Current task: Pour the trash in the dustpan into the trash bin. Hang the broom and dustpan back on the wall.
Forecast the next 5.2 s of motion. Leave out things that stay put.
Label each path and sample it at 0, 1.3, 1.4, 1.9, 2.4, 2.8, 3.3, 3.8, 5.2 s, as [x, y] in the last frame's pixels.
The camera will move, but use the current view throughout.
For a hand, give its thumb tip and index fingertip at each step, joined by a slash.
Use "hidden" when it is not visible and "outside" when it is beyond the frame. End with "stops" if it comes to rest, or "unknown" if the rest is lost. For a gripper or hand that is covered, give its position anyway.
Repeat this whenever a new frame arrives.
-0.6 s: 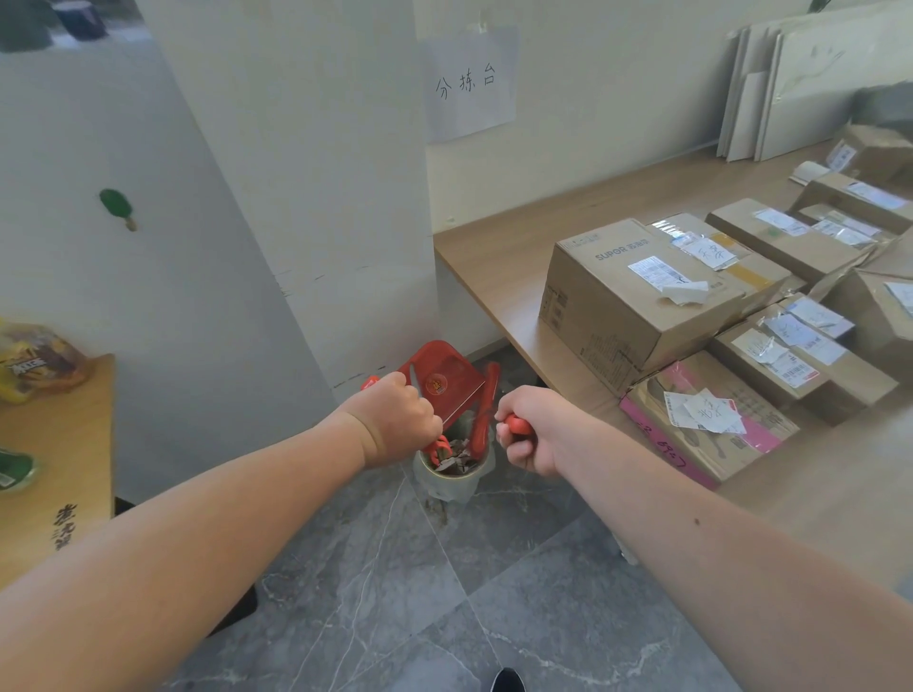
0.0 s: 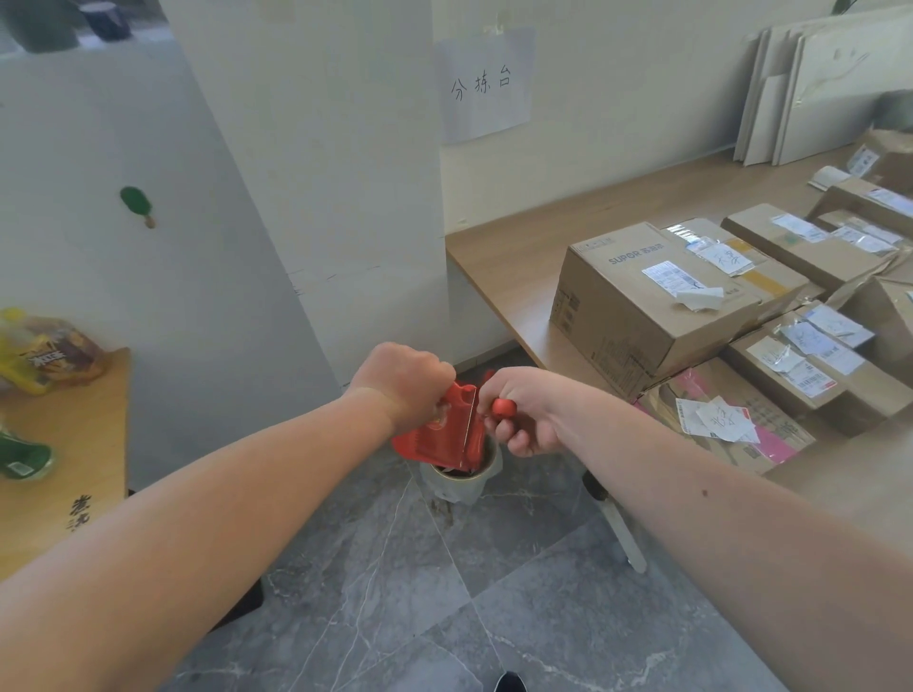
red long-handled dustpan: [439, 435] [237, 538] [205, 531] [123, 457] [172, 388] [188, 350] [200, 337] [200, 344] [196, 352]
red broom with metal handle: [481, 425] [195, 433] [145, 427] [56, 371] [119, 304] [144, 281] [165, 280] [173, 293] [175, 302]
left hand: [451, 393]/[434, 384] [193, 361]/[173, 371] [145, 366]/[142, 362] [107, 338]/[74, 338] [143, 276]/[118, 285] [155, 257]/[147, 276] [184, 269]/[176, 287] [192, 287]/[183, 298] [197, 289]/[189, 294]
right hand: [488, 416]/[493, 407] [123, 290]/[169, 322] [91, 291]/[128, 315] [15, 267]/[29, 273] [81, 223]/[96, 223] [107, 207]/[124, 207] [145, 235]/[150, 228] [159, 259]/[162, 253] [155, 263]/[168, 266]

